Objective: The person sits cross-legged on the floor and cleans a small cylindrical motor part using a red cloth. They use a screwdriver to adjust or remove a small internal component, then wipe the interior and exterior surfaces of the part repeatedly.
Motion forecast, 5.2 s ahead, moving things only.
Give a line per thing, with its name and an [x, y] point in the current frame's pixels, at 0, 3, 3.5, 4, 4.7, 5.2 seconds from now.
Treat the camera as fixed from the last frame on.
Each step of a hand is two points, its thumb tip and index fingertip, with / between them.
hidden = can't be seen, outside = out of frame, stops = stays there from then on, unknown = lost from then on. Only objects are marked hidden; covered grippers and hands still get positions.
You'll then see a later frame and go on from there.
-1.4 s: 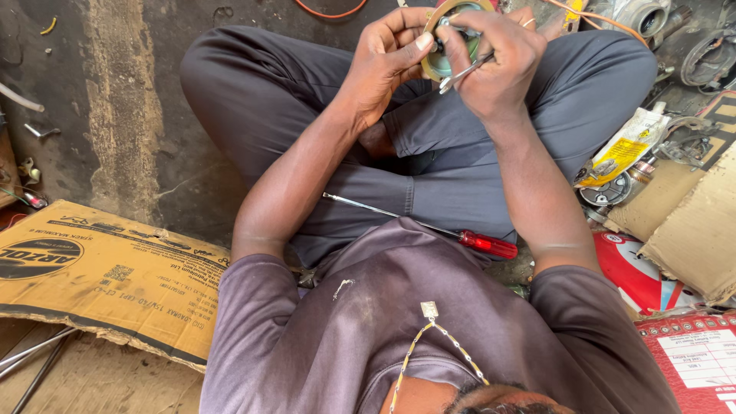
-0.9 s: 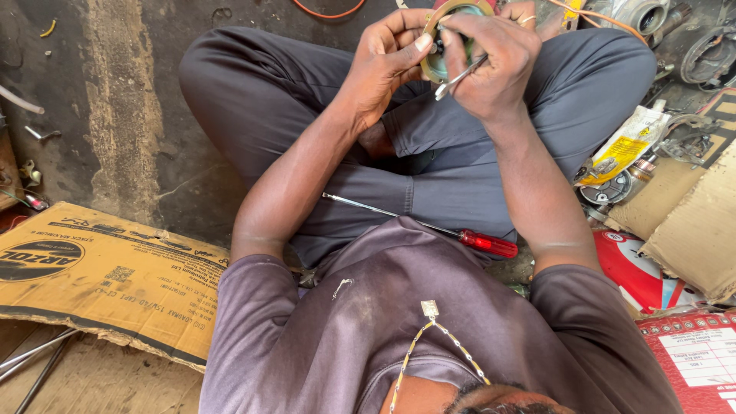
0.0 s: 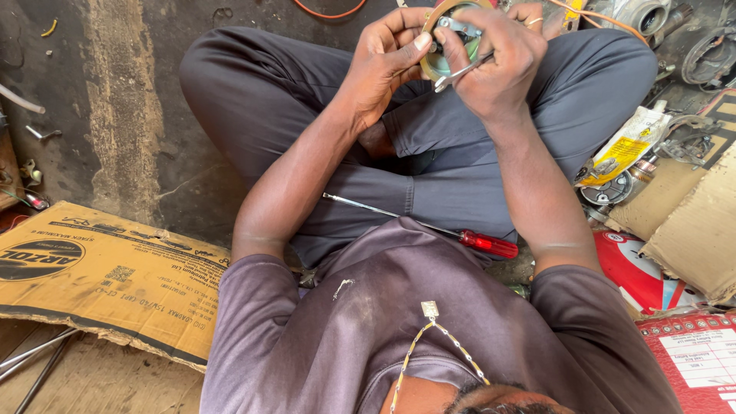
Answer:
round brass-coloured motor housing: [455, 41] hidden [417, 15] [457, 48] [368, 17] [346, 17]
long red-handled screwdriver: [421, 223] [421, 223] [421, 223] [421, 223] [460, 126] [502, 105]
small silver open-ended wrench: [466, 71] hidden hidden [377, 26] stops

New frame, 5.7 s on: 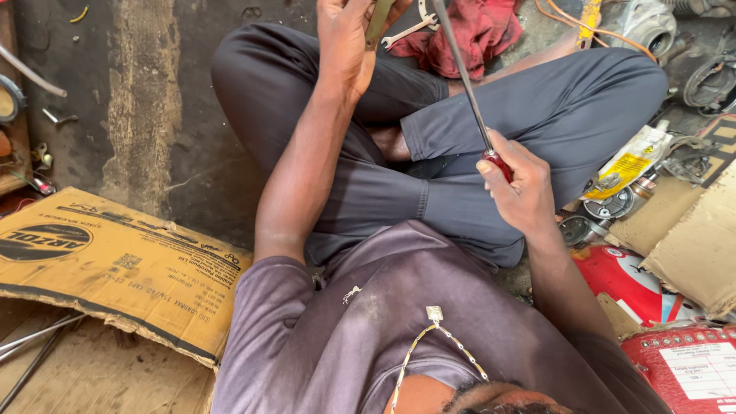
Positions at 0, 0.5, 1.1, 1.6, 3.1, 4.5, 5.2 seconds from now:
round brass-coloured motor housing: [379, 17] [383, 17] [386, 14] [352, 0] [383, 3] [393, 13] [393, 10]
long red-handled screwdriver: [471, 98] [466, 99] [467, 96] [477, 98] [504, 115] [476, 116] [478, 116]
left hand: outside/[380, 2] outside/[383, 2] outside outside outside outside outside
right hand: [484, 164]/[488, 135] [473, 162]/[483, 130] [476, 162]/[483, 131] [494, 170]/[494, 135] [564, 183]/[536, 164] [522, 190]/[491, 179] [527, 190]/[494, 181]

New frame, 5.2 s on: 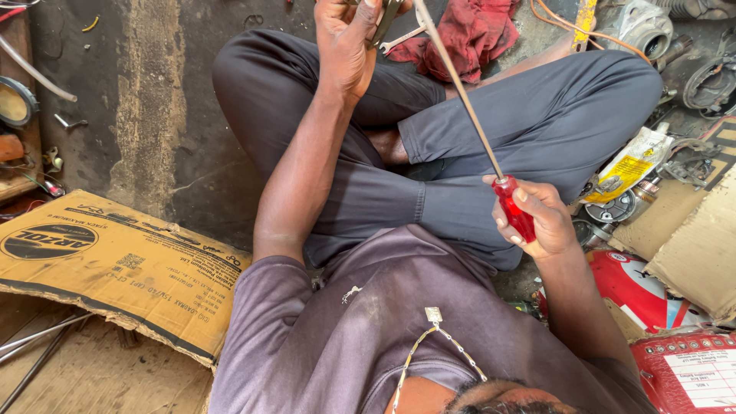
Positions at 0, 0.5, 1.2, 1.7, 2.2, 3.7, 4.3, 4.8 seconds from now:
round brass-coloured motor housing: [385, 16] [382, 14] [372, 3] [374, 3] [374, 4] [379, 5] [384, 4] [377, 1]
long red-handled screwdriver: [474, 118] [476, 118] [480, 119] [494, 107] [491, 116] [493, 127] [497, 129] [488, 126]
left hand: outside outside/[377, 7] outside outside/[381, 8] outside [386, 4]/outside [389, 5]/outside [382, 1]/outside
right hand: [523, 190]/[491, 182] [525, 186]/[494, 179] [530, 184]/[496, 181] [530, 184]/[543, 157] [527, 184]/[517, 171] [547, 198]/[504, 200] [557, 203]/[514, 205] [534, 193]/[504, 193]

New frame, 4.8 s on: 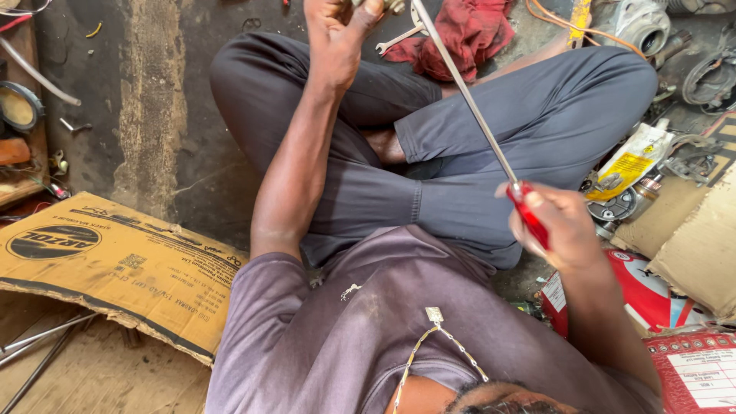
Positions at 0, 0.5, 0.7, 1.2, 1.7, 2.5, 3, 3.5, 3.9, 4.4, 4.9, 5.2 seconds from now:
long red-handled screwdriver: [483, 125] [478, 120] [474, 120] [479, 118] [479, 114] [487, 118] [491, 116] [487, 116] [485, 116] [490, 112] [490, 110] [481, 118]
left hand: [375, 5]/outside [362, 3]/[365, 2] [361, 2]/outside [364, 3]/[362, 10] outside [381, 5]/[381, 5] [376, 5]/[378, 1] [376, 5]/[378, 0] [383, 6]/[384, 3] [383, 3]/outside [378, 8]/[380, 4] [376, 4]/[374, 15]
right hand: [530, 191]/[501, 192] [528, 201]/[514, 176] [518, 204]/[508, 179] [526, 196]/[519, 168] [531, 189]/[516, 168] [526, 206]/[542, 179] [529, 203]/[549, 175] [524, 198]/[546, 169] [520, 206]/[513, 184] [524, 203]/[528, 176] [535, 191]/[548, 164] [532, 201]/[516, 178]

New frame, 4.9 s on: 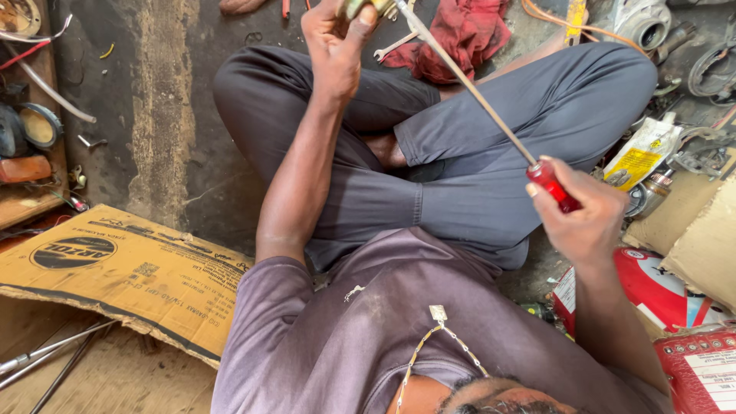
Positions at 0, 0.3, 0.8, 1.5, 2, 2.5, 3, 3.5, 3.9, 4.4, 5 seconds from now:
round brass-coloured motor housing: [363, 8] [365, 10] [362, 9] [363, 5] outside outside outside outside outside outside outside
long red-handled screwdriver: [488, 107] [480, 115] [475, 116] [477, 118] [459, 122] [450, 124] [465, 121] [476, 105] [487, 102] [468, 117] [473, 104]
left hand: [370, 11]/[372, 6] [366, 7]/[366, 18] outside/[368, 7] [363, 4]/[367, 1] [358, 4]/outside [364, 2]/outside outside outside outside outside outside/[348, 6]
right hand: [537, 187]/[549, 159] [534, 197]/[518, 174] [527, 201]/[512, 178] [535, 194]/[505, 191] [510, 204]/[480, 197] [496, 210]/[467, 200] [521, 198]/[484, 200] [521, 199]/[531, 164] [527, 192]/[530, 160] [531, 194]/[503, 181] [513, 199]/[519, 163]

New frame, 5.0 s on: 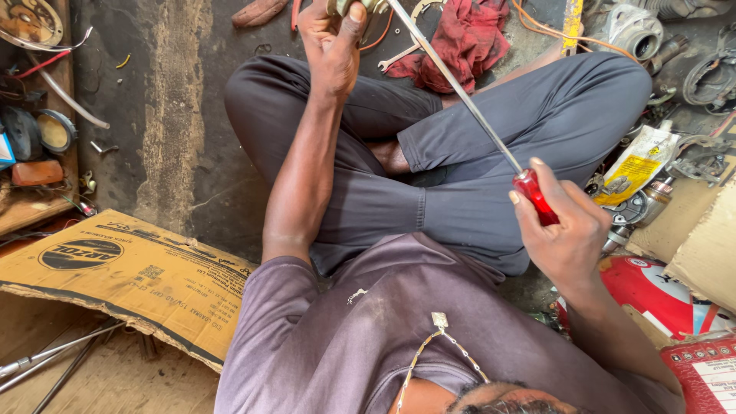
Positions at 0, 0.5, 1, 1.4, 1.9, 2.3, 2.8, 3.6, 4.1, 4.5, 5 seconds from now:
round brass-coloured motor housing: [354, 7] [355, 7] [366, 11] [361, 13] [365, 17] [392, 22] [436, 62] [450, 108] [450, 80] [456, 85] [462, 78]
long red-handled screwdriver: [476, 113] [477, 118] [485, 116] [473, 133] [475, 132] [480, 119] [497, 170] [501, 183] [470, 197] [425, 240] [425, 240]
left hand: [357, 10]/[357, 18] [358, 3]/[356, 16] [369, 15]/[371, 16] [361, 14]/[358, 22] [364, 19]/[367, 16] [392, 34]/[392, 4] [408, 86]/[442, 52] [429, 130]/[440, 122] [443, 113]/[453, 86] [433, 109]/[454, 89] [447, 98]/[429, 102]
right hand: [515, 205]/[521, 171] [521, 198]/[531, 172] [521, 203]/[517, 184] [536, 216]/[506, 207] [542, 206]/[505, 206] [510, 204]/[522, 175] [515, 218]/[514, 213] [515, 217]/[512, 217] [495, 238]/[503, 234] [454, 221]/[465, 207] [472, 89]/[483, 73]

